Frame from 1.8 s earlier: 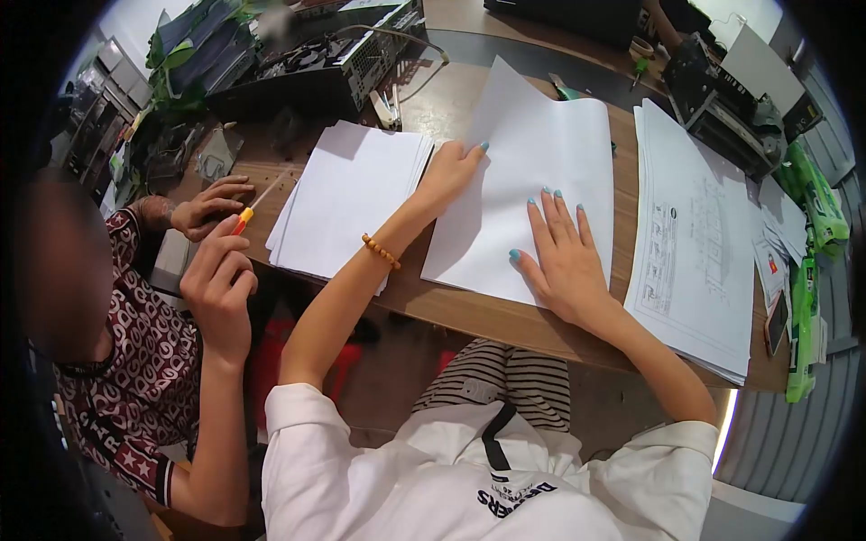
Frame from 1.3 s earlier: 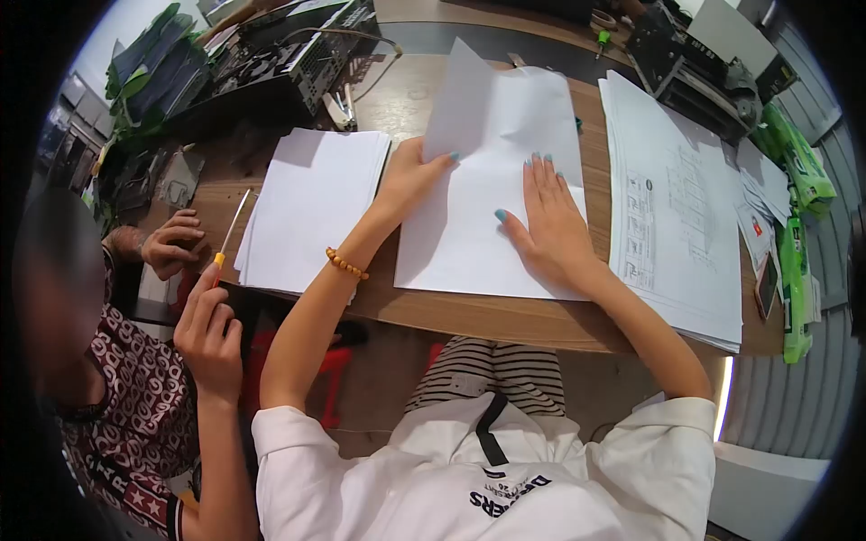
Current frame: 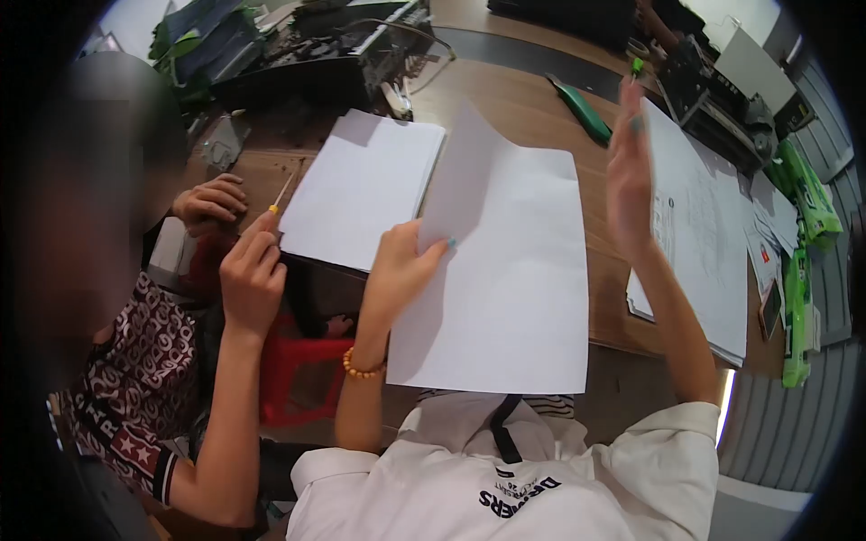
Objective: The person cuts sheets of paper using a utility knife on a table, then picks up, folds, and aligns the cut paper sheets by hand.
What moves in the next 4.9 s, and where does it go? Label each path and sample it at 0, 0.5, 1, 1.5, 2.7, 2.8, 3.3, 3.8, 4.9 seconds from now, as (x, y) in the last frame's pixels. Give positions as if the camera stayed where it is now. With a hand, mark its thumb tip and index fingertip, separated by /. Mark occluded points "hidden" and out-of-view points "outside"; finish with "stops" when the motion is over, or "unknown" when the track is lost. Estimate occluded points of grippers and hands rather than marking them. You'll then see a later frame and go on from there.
folded white paper sheet: (498, 264) (491, 275) (495, 265) (495, 226) (516, 164) (525, 167) (515, 224) (479, 192) hidden
green utility knife: (582, 112) (582, 112) (582, 112) (582, 112) (582, 112) (582, 112) (582, 112) (589, 108) (660, 314)
left hand: (445, 241)/(442, 233) (439, 248)/(436, 239) (438, 249)/(435, 244) (435, 216)/(431, 208) (437, 160)/(439, 158) (439, 161)/(442, 155) (433, 186)/(432, 180) (429, 144)/(413, 134) unknown
right hand: (583, 162)/(593, 135) (577, 73)/(584, 48) (557, 122)/(567, 90) (644, 141)/(634, 94) (605, 173)/(591, 164) (612, 174)/(600, 167) (611, 165)/(596, 165) (596, 119)/(608, 107) (649, 348)/(660, 317)

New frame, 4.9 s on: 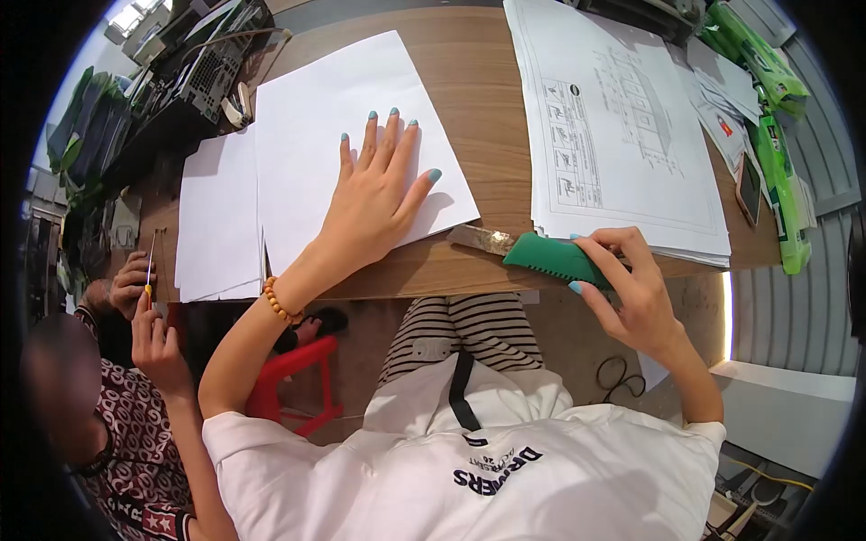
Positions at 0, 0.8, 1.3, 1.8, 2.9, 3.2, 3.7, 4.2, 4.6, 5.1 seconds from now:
green utility knife: (548, 257) (547, 275) (537, 281) (526, 251) (516, 191) (511, 175) (540, 170) (539, 163) (534, 167) (516, 147)
right hand: (585, 286)/(587, 243) (573, 314)/(582, 268) (565, 322)/(574, 277) (557, 296)/(566, 249) (547, 227)/(553, 184) (542, 211)/(549, 168) (583, 204)/(581, 165) (580, 202)/(578, 160) (575, 203)/(571, 162) (554, 177)/(548, 141)

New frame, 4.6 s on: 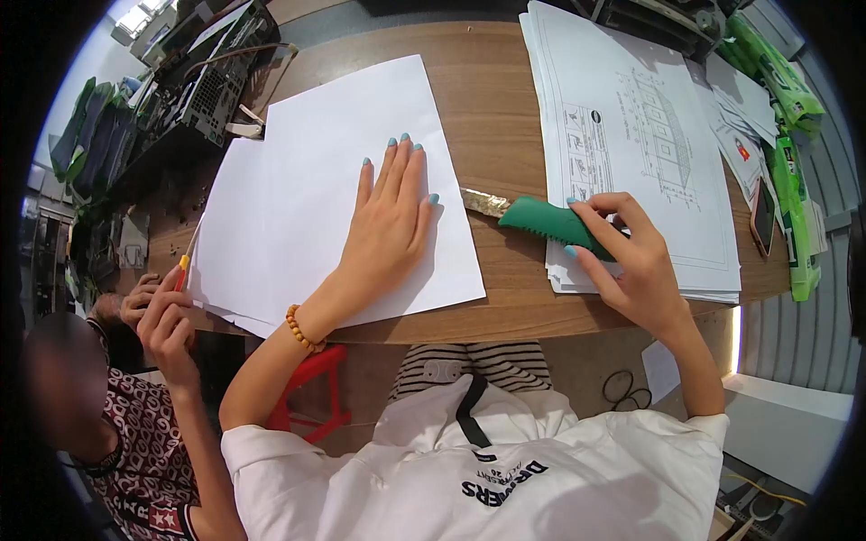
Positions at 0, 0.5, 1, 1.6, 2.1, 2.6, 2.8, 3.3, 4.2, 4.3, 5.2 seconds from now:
folded white paper sheet: (365, 196) hidden hidden (361, 191) (355, 179) (345, 182) (345, 181) (348, 185) hidden hidden (346, 186)
green utility knife: (544, 220) (526, 195) (523, 178) (519, 169) (508, 173) (512, 165) (514, 162) (499, 142) (486, 143) (503, 136) (497, 125)
right hand: (585, 250)/(583, 209) (565, 221)/(560, 183) (560, 201)/(556, 166) (553, 192)/(546, 156) (547, 198)/(544, 158) (549, 191)/(545, 149) (550, 185)/(544, 145) (533, 163)/(528, 125) (521, 167)/(518, 131) (530, 166)/(527, 130) (534, 147)/(527, 116)

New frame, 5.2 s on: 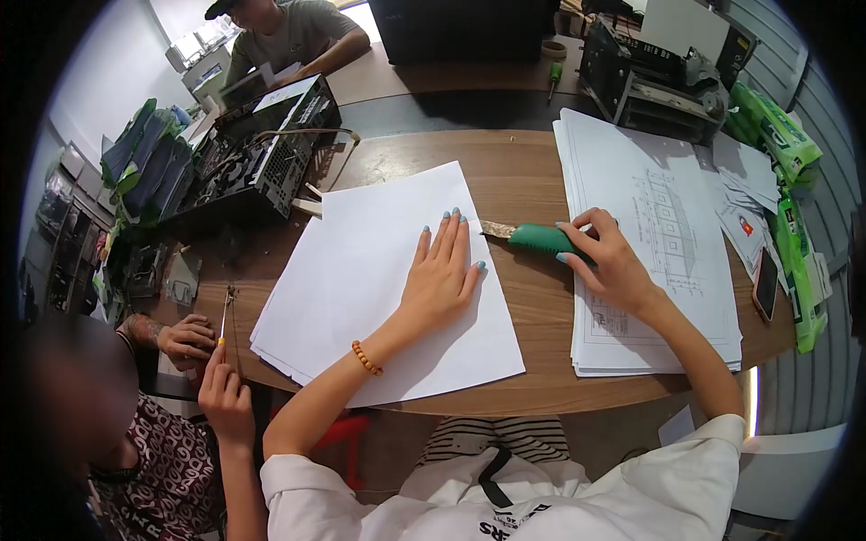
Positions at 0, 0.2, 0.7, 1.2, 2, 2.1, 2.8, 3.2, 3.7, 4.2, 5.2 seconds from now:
green utility knife: (540, 239) (530, 235) (530, 225) (523, 220) (519, 211) (516, 208) (510, 194) (519, 192) (510, 190) (511, 182) (509, 178)
right hand: (568, 258)/(564, 232) (556, 252)/(552, 225) (555, 240)/(550, 214) (550, 238)/(544, 211) (543, 223)/(538, 199) (541, 222)/(536, 198) (534, 207)/(531, 185) (543, 205)/(539, 184) (537, 203)/(533, 182) (532, 194)/(529, 173) (534, 187)/(528, 166)

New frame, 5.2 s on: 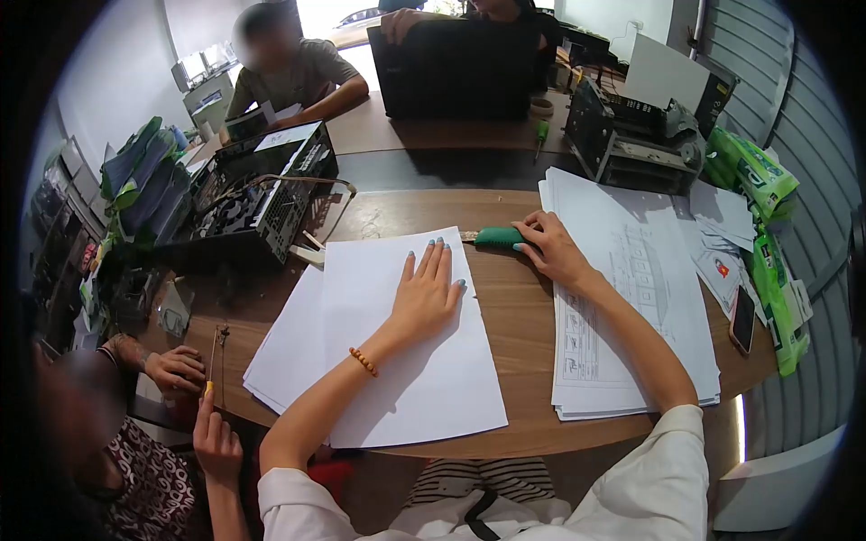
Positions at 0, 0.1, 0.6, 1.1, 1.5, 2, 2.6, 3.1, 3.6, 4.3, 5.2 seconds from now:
folded white paper sheet: (406, 334) (407, 334) (410, 335) (409, 334) (408, 334) (409, 327) (458, 222) (479, 188) (447, 183) (394, 243) (384, 244)
green utility knife: (498, 238) (499, 236) (521, 229) (507, 232) (513, 218) (518, 226) stops
right hand: (521, 246)/(515, 226) (521, 246)/(516, 225) (542, 241)/(539, 221) (533, 244)/(527, 224) (528, 232)/(532, 210) (466, 278)/(468, 282) (551, 196)/(538, 185) (567, 204)/(557, 189) (532, 221)/(528, 205) (500, 271)/(456, 264) (485, 301)/(448, 290)

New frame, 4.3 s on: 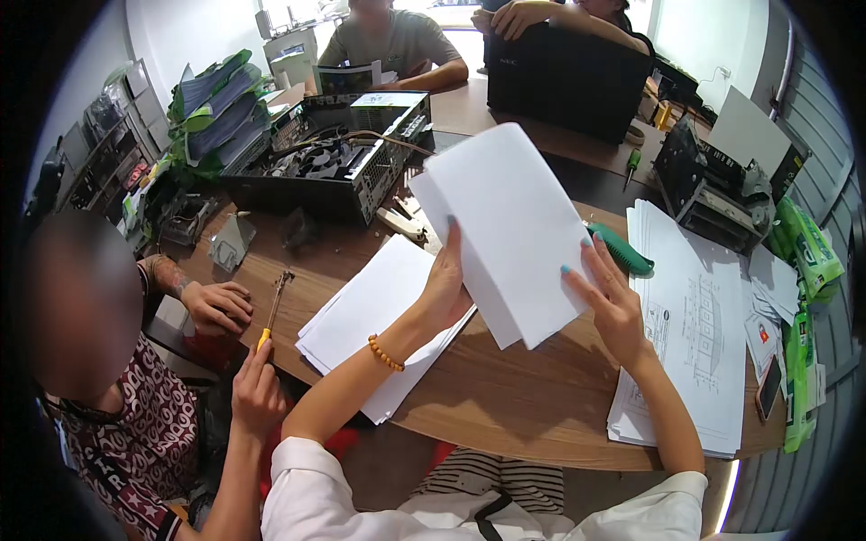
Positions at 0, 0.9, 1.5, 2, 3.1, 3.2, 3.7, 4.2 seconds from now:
folded white paper sheet: (507, 233) (493, 231) (537, 241) (546, 250) (541, 285) (542, 291) (548, 302) (534, 267)
left hand: (460, 220)/(484, 220) (482, 237)/(490, 227) (510, 247)/(530, 238) (522, 253)/(536, 233) (520, 282)/(525, 266) (521, 287)/(526, 270) (529, 302)/(532, 282) (505, 269)/(510, 251)
right hand: (596, 285)/(564, 269) (573, 310)/(546, 291) (609, 243)/(606, 216) (592, 252)/(590, 248) (604, 244)/(586, 254) (608, 239)/(590, 245) (630, 228)/(610, 233) (584, 268)/(569, 272)

